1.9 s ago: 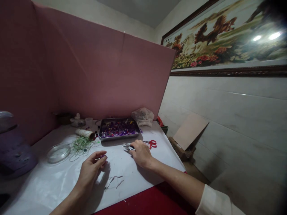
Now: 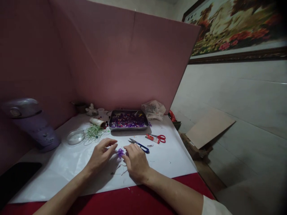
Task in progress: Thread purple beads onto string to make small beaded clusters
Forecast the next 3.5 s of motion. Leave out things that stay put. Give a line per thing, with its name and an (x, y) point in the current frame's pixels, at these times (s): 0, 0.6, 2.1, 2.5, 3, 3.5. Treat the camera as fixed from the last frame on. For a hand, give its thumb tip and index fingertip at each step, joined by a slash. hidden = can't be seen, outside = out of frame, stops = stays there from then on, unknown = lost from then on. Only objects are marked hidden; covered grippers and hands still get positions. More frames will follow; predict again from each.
left hand: (116, 145)/(118, 143) (119, 152)/(123, 148) (119, 153)/(122, 146) (121, 152)/(122, 146) (121, 152)/(122, 146) (121, 153)/(123, 149)
right hand: (124, 157)/(123, 151) (125, 155)/(123, 154) (124, 157)/(124, 156) stops

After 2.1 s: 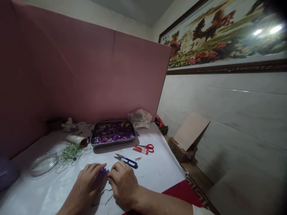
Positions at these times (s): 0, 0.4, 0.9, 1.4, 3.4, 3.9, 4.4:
purple beaded cluster: (103, 172) (102, 173) (102, 173) (104, 175) (102, 178) stops
cream thread spool: (77, 140) (77, 140) (77, 140) (77, 140) (77, 133) stops
left hand: (103, 175)/(107, 166) (105, 175)/(106, 166) (105, 175)/(107, 166) (105, 176)/(107, 170) (74, 136)/(75, 133) (71, 128)/(71, 126) (83, 136)/(83, 132)

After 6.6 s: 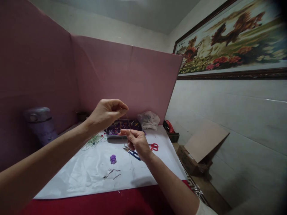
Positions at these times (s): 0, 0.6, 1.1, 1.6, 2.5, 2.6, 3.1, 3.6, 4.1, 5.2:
length of thin beige string: (129, 122) (116, 124) (118, 128) (119, 129) (112, 138) (112, 150) (122, 153) (119, 151) (105, 151) (104, 152)
left hand: (129, 111)/(129, 110) (119, 118)/(120, 116) (121, 123)/(121, 119) (114, 116)/(114, 110) (94, 125)/(93, 123) (97, 142)/(95, 139) (123, 156)/(121, 160) (120, 145)/(119, 151) (125, 161)/(126, 164) (122, 157)/(121, 162)
right hand: (126, 130)/(120, 131) (123, 124)/(116, 126) (119, 123)/(115, 130) (120, 129)/(119, 138) (131, 139)/(132, 149) (127, 146)/(130, 156) (122, 151)/(125, 159) (122, 150)/(120, 154) (128, 151)/(125, 154) (120, 163)/(118, 173)

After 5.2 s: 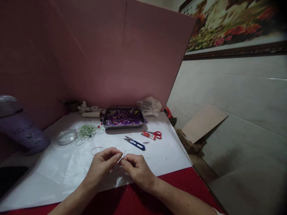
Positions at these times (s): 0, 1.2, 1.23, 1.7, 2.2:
purple beaded cluster: (114, 152) (114, 152) (114, 152) (109, 140) (111, 134)
length of thin beige string: (100, 149) (126, 162) (125, 164) stops
left hand: (124, 153)/(122, 158) (117, 154)/(118, 157) (115, 151)/(116, 153) (112, 142)/(116, 140) (110, 140)/(112, 143)
right hand: (122, 160)/(121, 171) (142, 139)/(137, 144) (141, 139)/(137, 144) (138, 143)/(134, 148) (140, 141)/(135, 145)

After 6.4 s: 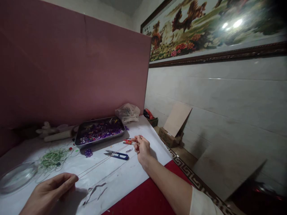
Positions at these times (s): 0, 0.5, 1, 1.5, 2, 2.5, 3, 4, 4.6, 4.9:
length of thin beige string: (104, 160) (106, 160) (98, 172) (101, 169) (96, 182) (97, 175) (104, 167) (106, 166) (110, 163) (111, 163)
right hand: (138, 134)/(136, 137) (139, 130)/(137, 135) (117, 152)/(116, 156) (94, 173)/(93, 176) (97, 171)/(99, 178) (90, 180)/(93, 187) (91, 180)/(91, 184) (91, 181)/(91, 185) (99, 181)/(96, 182) (96, 183)/(94, 181)

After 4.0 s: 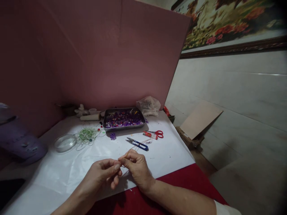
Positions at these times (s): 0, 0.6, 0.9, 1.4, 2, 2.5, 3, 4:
length of thin beige string: (131, 150) (135, 148) (136, 149) (133, 151) (121, 155) (124, 158) (110, 157) (115, 158)
left hand: (123, 164)/(121, 170) (121, 160)/(119, 166) (121, 161)/(119, 167) (118, 157)/(115, 165) (115, 162)/(108, 169) (113, 158)/(102, 168) (110, 155)/(103, 168) (115, 156)/(113, 161)
right hand: (119, 159)/(119, 162) (125, 161)/(123, 161) (123, 162)/(121, 160) (125, 166)/(122, 167) (126, 149)/(126, 165) (119, 171)/(116, 178) (109, 161)/(105, 165) (118, 156)/(116, 162)

